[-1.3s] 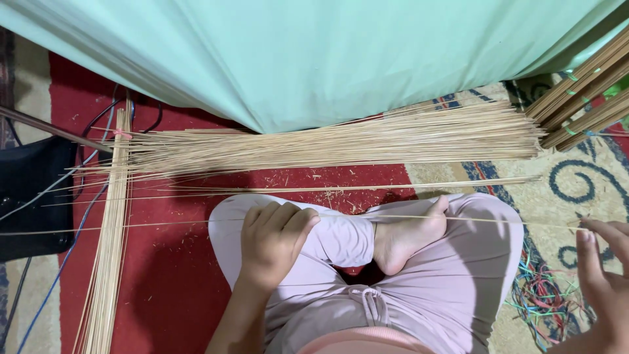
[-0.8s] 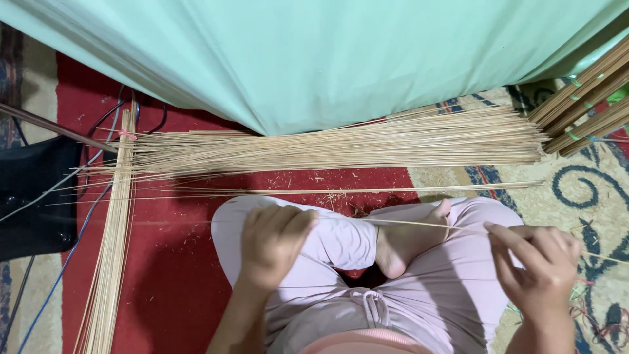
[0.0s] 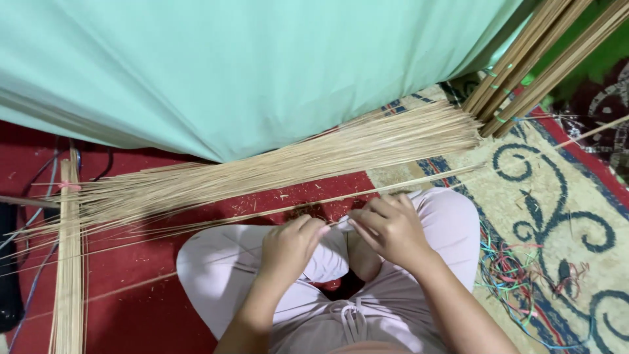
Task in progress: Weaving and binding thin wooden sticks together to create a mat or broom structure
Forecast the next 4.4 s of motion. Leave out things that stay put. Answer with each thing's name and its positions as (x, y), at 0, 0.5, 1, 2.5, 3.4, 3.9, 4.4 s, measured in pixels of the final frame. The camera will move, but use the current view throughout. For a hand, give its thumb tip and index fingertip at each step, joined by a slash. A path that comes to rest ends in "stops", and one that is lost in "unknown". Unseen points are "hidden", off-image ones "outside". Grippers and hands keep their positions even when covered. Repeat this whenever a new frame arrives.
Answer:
thin wooden stick: (329, 225) (290, 196) (294, 211) hidden hidden hidden hidden
thin wooden stick: hidden hidden hidden hidden (303, 228) (298, 239) (257, 262)
left hand: (323, 231)/(319, 228) (265, 207)/(260, 211) (286, 215)/(280, 210) (293, 171)/(290, 167) (263, 245)/(256, 239) (279, 249)/(276, 250) (311, 247)/(307, 246)
right hand: (353, 222)/(353, 216) (400, 180)/(398, 179) (377, 189)/(375, 190) (372, 152)/(374, 150) (387, 208)/(384, 199) (410, 218)/(402, 211) (387, 229)/(374, 220)

